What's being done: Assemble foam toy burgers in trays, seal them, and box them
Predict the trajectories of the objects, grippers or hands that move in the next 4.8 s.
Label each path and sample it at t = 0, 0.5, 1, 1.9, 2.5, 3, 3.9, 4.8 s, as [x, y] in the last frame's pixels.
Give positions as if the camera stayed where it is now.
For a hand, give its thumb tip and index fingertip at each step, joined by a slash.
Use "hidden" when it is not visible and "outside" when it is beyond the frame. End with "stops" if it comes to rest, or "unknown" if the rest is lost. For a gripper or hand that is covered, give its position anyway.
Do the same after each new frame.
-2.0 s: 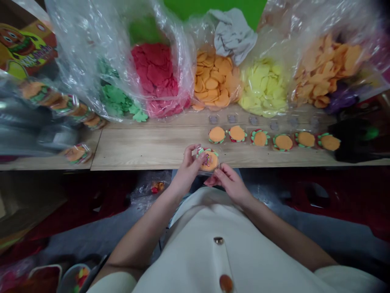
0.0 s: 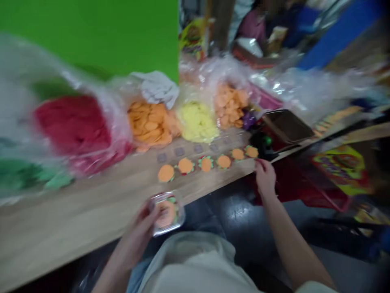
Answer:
foam toy burger in clear clamshell tray: [166, 213] [153, 193] [154, 186] [139, 191] [124, 206] outside [4, 215] [4, 215]
foam toy burger in clear clamshell tray: [166, 173] [166, 173] [166, 173] [166, 173] [166, 173] [166, 173] [144, 201] [139, 203]
left hand: [162, 207]/[163, 196] [152, 189]/[150, 187] [151, 183]/[153, 175] [113, 201]/[113, 194] [81, 224]/[84, 215] outside [132, 209]/[130, 212] [118, 211]/[127, 213]
right hand: [254, 162]/[252, 162] [281, 149]/[281, 151] [277, 162]/[275, 163] [151, 207]/[157, 184] [108, 256]/[110, 251] [145, 203]/[145, 205] [151, 164]/[152, 164] [161, 200]/[159, 195]

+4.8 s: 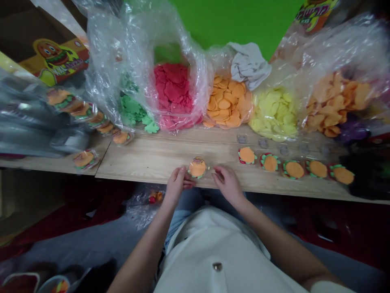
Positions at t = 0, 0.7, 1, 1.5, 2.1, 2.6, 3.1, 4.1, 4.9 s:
foam toy burger in clear clamshell tray: [197, 168] [197, 167] [198, 168] [198, 169] [197, 172] [201, 221] [203, 216] [212, 231] [206, 196]
right hand: [216, 175]/[214, 170] [209, 168]/[209, 167] [214, 167]/[214, 166] unknown

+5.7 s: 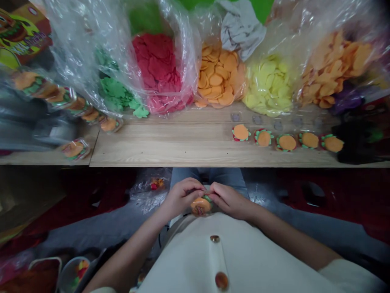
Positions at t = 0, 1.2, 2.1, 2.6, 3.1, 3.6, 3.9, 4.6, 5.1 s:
foam toy burger in clear clamshell tray: [202, 205] [208, 203] [236, 146] [223, 139] [211, 132] [208, 132] [204, 133] [193, 134] [55, 147]
left hand: [203, 193]/[207, 193] [206, 187]/[209, 189] [233, 141]/[231, 138] unknown
right hand: [210, 198]/[212, 201] [208, 191]/[214, 196] [276, 158]/[270, 161] outside [374, 160]/[367, 161] [223, 145]/[231, 120] [219, 146]/[231, 122] [206, 145]/[203, 149] [180, 171]/[176, 169]

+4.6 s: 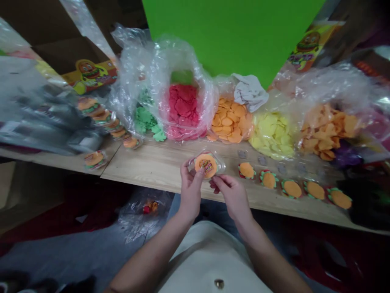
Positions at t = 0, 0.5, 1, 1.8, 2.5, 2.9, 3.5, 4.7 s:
foam toy burger in clear clamshell tray: [206, 166] [89, 156] stops
foam toy burger in clear clamshell tray: [246, 170] [246, 170] [246, 170] [234, 171] [214, 175] [209, 238] [209, 232] [214, 208]
left hand: [202, 168]/[195, 159] [89, 156]/[89, 158] [115, 170]/[113, 170] [229, 174]/[225, 175] [209, 172]/[209, 174] [205, 212]/[206, 218] [204, 214]/[203, 215] [219, 208]/[213, 197]
right hand: [216, 179]/[212, 181] [186, 199]/[182, 195] unknown

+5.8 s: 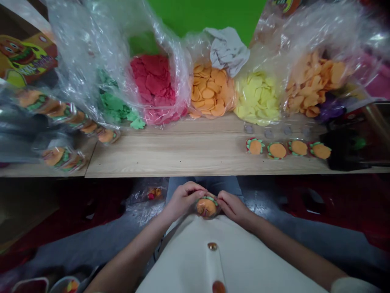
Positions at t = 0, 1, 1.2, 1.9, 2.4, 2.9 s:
foam toy burger in clear clamshell tray: [207, 207] [216, 215] [218, 193] [245, 156] [226, 148] [230, 147]
left hand: [205, 191]/[208, 193] [217, 205]/[220, 205] [212, 179]/[218, 178] [246, 160]/[238, 150] [224, 147]/[219, 143] [228, 145]/[222, 140]
right hand: [217, 200]/[219, 206] [221, 209]/[225, 213] [224, 181]/[228, 189] [241, 170]/[236, 170] [377, 153]/[374, 156] [365, 169]/[356, 171]

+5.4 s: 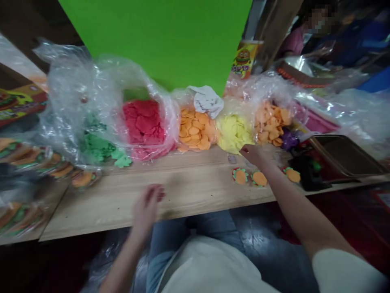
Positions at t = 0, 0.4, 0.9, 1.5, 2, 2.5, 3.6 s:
foam toy burger in clear clamshell tray: [241, 176] [240, 175] [241, 177] [237, 176] [220, 182] [214, 187] [208, 188]
left hand: [172, 186]/[173, 183] [231, 175]/[232, 174] [232, 176]/[231, 173] [231, 177]/[231, 174] [212, 182]/[213, 180] [219, 194]/[223, 184] [205, 186]/[201, 183]
right hand: [242, 152]/[243, 154] [236, 153]/[238, 148] [236, 153]/[237, 148] [235, 193]/[235, 176] [234, 163]/[232, 165] [218, 164]/[217, 166] [226, 184]/[222, 174]

